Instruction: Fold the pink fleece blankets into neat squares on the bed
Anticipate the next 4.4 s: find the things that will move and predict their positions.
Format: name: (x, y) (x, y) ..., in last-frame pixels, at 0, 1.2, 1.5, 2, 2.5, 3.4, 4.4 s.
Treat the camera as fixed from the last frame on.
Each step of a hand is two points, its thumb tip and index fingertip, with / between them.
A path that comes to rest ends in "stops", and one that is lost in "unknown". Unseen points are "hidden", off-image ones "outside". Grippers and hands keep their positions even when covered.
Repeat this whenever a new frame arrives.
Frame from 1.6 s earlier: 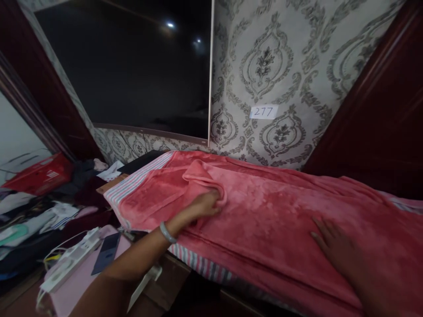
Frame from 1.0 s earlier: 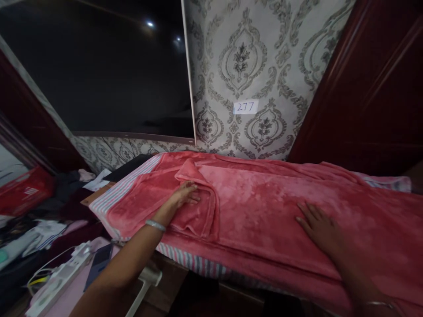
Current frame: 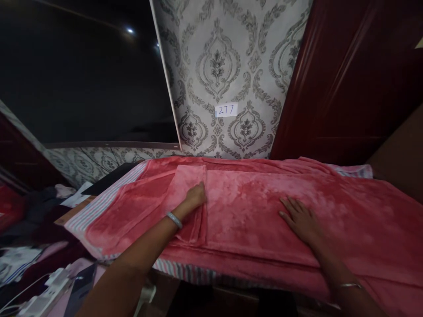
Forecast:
pink fleece blanket: (245, 207) (255, 208) (257, 208) (257, 206) (256, 204) (258, 205) (257, 209)
left hand: (204, 199)/(204, 188) (226, 176)/(227, 174) (231, 175)/(230, 176) (212, 186)/(211, 177) (212, 187)/(210, 178) (210, 187)/(210, 178) (204, 176)/(201, 170)
right hand: (282, 212)/(281, 200) (281, 210)/(279, 199) (281, 210)/(280, 198) (284, 210)/(282, 199) (212, 215)/(215, 195) (213, 191)/(218, 180) (217, 178)/(223, 172)

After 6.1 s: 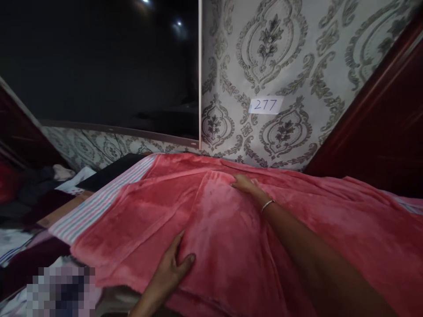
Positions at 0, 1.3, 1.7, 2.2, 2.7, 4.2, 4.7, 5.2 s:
pink fleece blanket: (294, 229) (257, 240) (254, 239) (251, 234) (248, 233) (243, 213) (250, 217) (245, 214)
left hand: (195, 251)/(187, 230) (203, 269)/(202, 254) (203, 268)/(206, 255) (207, 249)/(209, 234) (216, 262)/(218, 233) (258, 206)/(255, 193) stops
right hand: (233, 184)/(231, 181) (219, 182)/(221, 172) (219, 184)/(216, 175) (213, 180)/(215, 170) (206, 186)/(209, 177) (323, 214)/(319, 204) outside outside

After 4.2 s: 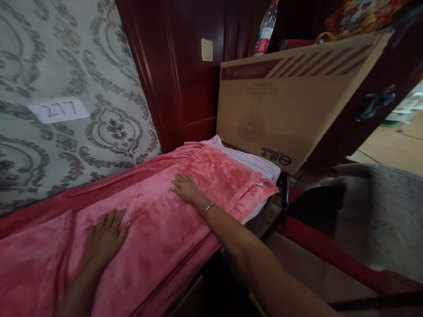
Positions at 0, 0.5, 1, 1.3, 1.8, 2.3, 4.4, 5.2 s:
pink fleece blanket: (109, 247) (108, 248) (109, 247) (109, 247) (108, 247) (105, 246) (121, 251) (114, 258)
left hand: (126, 223)/(123, 212) (126, 222)/(124, 211) (125, 222)/(124, 211) (126, 223)/(124, 212) (126, 223)/(124, 212) (125, 226)/(125, 213) (144, 171)/(143, 173) (137, 185)/(134, 190)
right hand: (173, 188)/(170, 183) (249, 178)/(247, 170) (256, 173)/(255, 170) (257, 175)/(256, 174) (256, 176)/(256, 175) (246, 170)/(251, 171) (186, 249)/(173, 249) (168, 277)/(160, 285)

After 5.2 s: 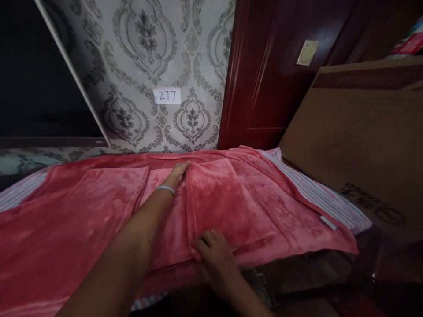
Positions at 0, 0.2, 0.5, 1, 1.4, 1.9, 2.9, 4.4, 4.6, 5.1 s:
left hand: (193, 163)/(189, 166) (193, 160)/(189, 162) (191, 164)/(188, 163) (189, 166)/(187, 160) (181, 229)/(203, 219) (182, 244)/(203, 234) (193, 258)/(197, 248) (184, 168)/(181, 165) (184, 163)/(181, 161) (183, 164)/(181, 160)
right hand: (200, 250)/(194, 252) (199, 243)/(194, 244) (189, 244)/(186, 244) (192, 245)/(185, 235) (238, 244)/(235, 229) (257, 232)/(265, 214) (266, 237)/(257, 218) (202, 241)/(198, 217) (202, 242)/(198, 216) (206, 238)/(199, 216)

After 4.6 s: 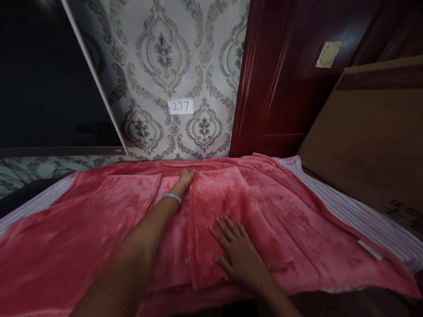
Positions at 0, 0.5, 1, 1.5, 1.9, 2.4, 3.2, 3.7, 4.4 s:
pink fleece blanket: (172, 222) (174, 219) (171, 222) (171, 226) (171, 225) (172, 220) (172, 221) (170, 215) (170, 213)
left hand: (195, 171)/(192, 168) (194, 172)/(192, 168) (211, 187)/(203, 176) (213, 188)/(202, 177) (200, 182)/(200, 175) (200, 185)/(200, 177) (201, 182)/(200, 176) (209, 217)/(207, 201) (213, 217)/(209, 199)
right hand: (213, 259)/(209, 229) (217, 255)/(210, 229) (221, 178)/(223, 171) (224, 181)/(225, 176) (225, 179)/(225, 175) (215, 182)/(218, 176) (230, 178)/(232, 173) (211, 211)/(210, 197) (246, 206)/(248, 194)

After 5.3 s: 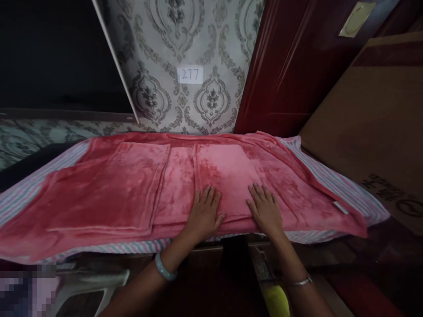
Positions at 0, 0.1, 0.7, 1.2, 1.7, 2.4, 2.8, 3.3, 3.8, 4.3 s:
left hand: (223, 214)/(220, 194) (225, 220)/(221, 195) (204, 212)/(218, 199) (193, 219)/(210, 205) (194, 218)/(204, 208) (190, 217)/(204, 207) (190, 219)/(204, 208) (190, 221)/(203, 210) (191, 225)/(202, 212) (193, 153)/(192, 151)
right hand: (249, 199)/(249, 187) (248, 200)/(247, 188) (246, 196)/(242, 188) (230, 200)/(226, 191) (205, 216)/(200, 201) (247, 207)/(246, 191) (239, 199)/(235, 185) (201, 203)/(197, 189) (202, 165)/(203, 155) (200, 169)/(201, 159)

